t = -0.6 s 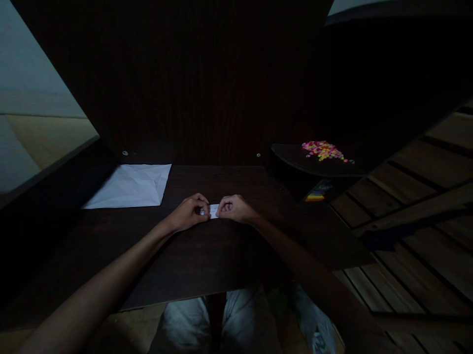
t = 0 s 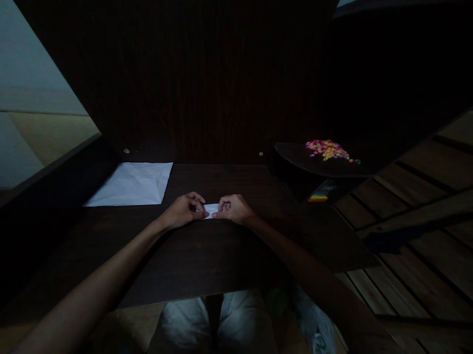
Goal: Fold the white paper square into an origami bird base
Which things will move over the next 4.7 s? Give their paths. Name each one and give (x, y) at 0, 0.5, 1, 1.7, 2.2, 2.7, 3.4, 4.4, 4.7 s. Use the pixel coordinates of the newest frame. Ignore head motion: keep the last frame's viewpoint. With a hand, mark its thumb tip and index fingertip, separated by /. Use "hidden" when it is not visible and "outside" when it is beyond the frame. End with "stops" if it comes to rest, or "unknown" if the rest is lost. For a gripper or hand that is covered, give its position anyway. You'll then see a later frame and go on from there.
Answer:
left hand: (206, 215)/(205, 217) (207, 216)/(201, 219) (202, 215)/(204, 212) (200, 210)/(203, 210) (207, 215)/(207, 216) (209, 214)/(214, 213) (209, 216)/(222, 213) (202, 219)/(222, 218) (201, 220)/(223, 218)
right hand: (212, 218)/(220, 214) (210, 218)/(220, 213) (206, 218)/(220, 213) (207, 214)/(219, 212) (215, 215)/(220, 211) (224, 215)/(220, 214) stops

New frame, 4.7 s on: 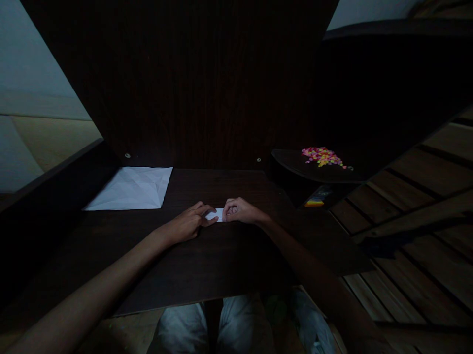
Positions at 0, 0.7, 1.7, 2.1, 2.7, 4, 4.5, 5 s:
left hand: (199, 224)/(221, 223) (200, 229)/(224, 221) (197, 226)/(224, 223) (204, 222)/(224, 218) (201, 221)/(215, 198) (204, 221)/(211, 217) (205, 216)/(216, 214) (207, 217)/(216, 212)
right hand: (223, 221)/(224, 218) (227, 220)/(228, 212) (229, 222)/(230, 217) (229, 221)/(228, 213) (227, 223)/(229, 218) (223, 225)/(219, 224) (217, 219)/(222, 217) (212, 227)/(221, 217)

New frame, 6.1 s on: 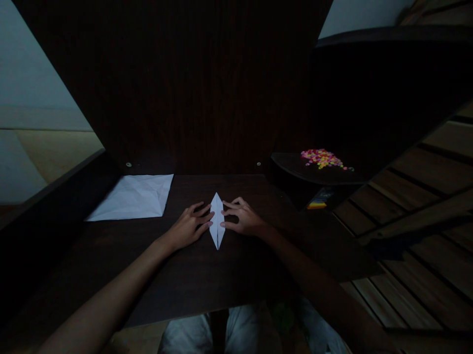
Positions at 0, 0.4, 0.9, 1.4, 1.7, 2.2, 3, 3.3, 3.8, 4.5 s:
left hand: (211, 226)/(216, 216) (211, 225)/(217, 216) (211, 224)/(215, 214) (211, 220)/(213, 217) (208, 224)/(213, 217) (210, 224)/(216, 219) (213, 218)/(210, 201) (214, 218)/(211, 208) (214, 215)/(210, 205) (213, 209)/(209, 210)
right hand: (221, 227)/(220, 216) (221, 226)/(220, 216) (220, 221)/(218, 216) (223, 217)/(219, 215) (225, 221)/(219, 216) (227, 221)/(220, 217) (224, 217)/(221, 202) (221, 215)/(221, 208) (220, 212)/(224, 202) (218, 213)/(220, 211)

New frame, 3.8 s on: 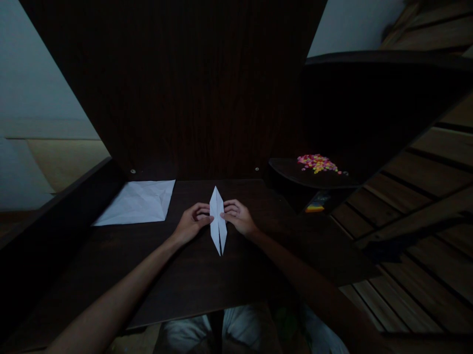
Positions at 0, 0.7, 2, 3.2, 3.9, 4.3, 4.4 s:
left hand: (215, 219)/(210, 210) (214, 213)/(209, 214) (217, 218)/(211, 205) (216, 219)/(216, 214) (218, 218)/(212, 213) (217, 216)/(212, 220) (217, 216)/(214, 224)
right hand: (220, 216)/(224, 206) (218, 216)/(220, 215) (219, 216)/(222, 206) (218, 219)/(215, 212) (221, 217)/(225, 204) (221, 217)/(225, 212) (220, 217)/(224, 216)

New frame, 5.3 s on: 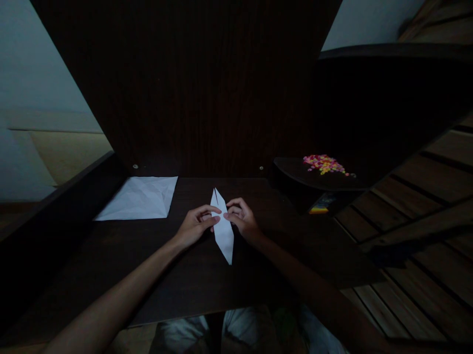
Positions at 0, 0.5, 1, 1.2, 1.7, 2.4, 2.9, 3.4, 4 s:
folded white origami paper: (222, 226) (221, 231) (219, 238) (217, 239) (216, 244) (214, 248) (213, 253) stops
left hand: (222, 219)/(221, 214) (222, 222)/(221, 214) (225, 228)/(213, 210) (226, 227)/(222, 218) (229, 231)/(228, 230) (230, 233)/(229, 234) (230, 234)/(229, 239) (231, 237)/(228, 244) (232, 237)/(225, 244)
right hand: (225, 216)/(228, 207) (224, 216)/(225, 211) (222, 215)/(227, 215) (222, 217)/(228, 219) (221, 219)/(229, 223) (222, 217)/(232, 224) (223, 214)/(229, 225) (224, 214)/(232, 229) (221, 224)/(226, 225)

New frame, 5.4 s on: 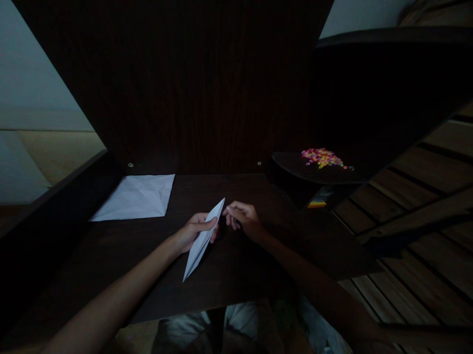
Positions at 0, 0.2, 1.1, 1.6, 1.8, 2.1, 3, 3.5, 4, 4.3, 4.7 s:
folded white origami paper: (203, 239) (203, 238) (213, 230) (218, 238) (218, 238) (225, 241) (221, 221) (220, 218) (219, 221) stops
left hand: (220, 221)/(216, 230) (218, 217)/(215, 228) (220, 213)/(218, 214) (217, 211)/(213, 214) (216, 209)/(212, 214) (212, 204)/(208, 213) (215, 222)/(218, 209) (216, 219)/(216, 207) (219, 223)/(216, 212) (218, 216)/(216, 216) (216, 209)/(213, 221)
right hand: (227, 207)/(225, 216) (226, 208)/(226, 218) (219, 217)/(224, 221) (216, 221)/(221, 227) (215, 221)/(221, 229) (218, 223)/(227, 228) (225, 211)/(222, 209) (227, 216)/(220, 210) (223, 218)/(219, 213) (221, 216)/(221, 217) (220, 216)/(224, 210)

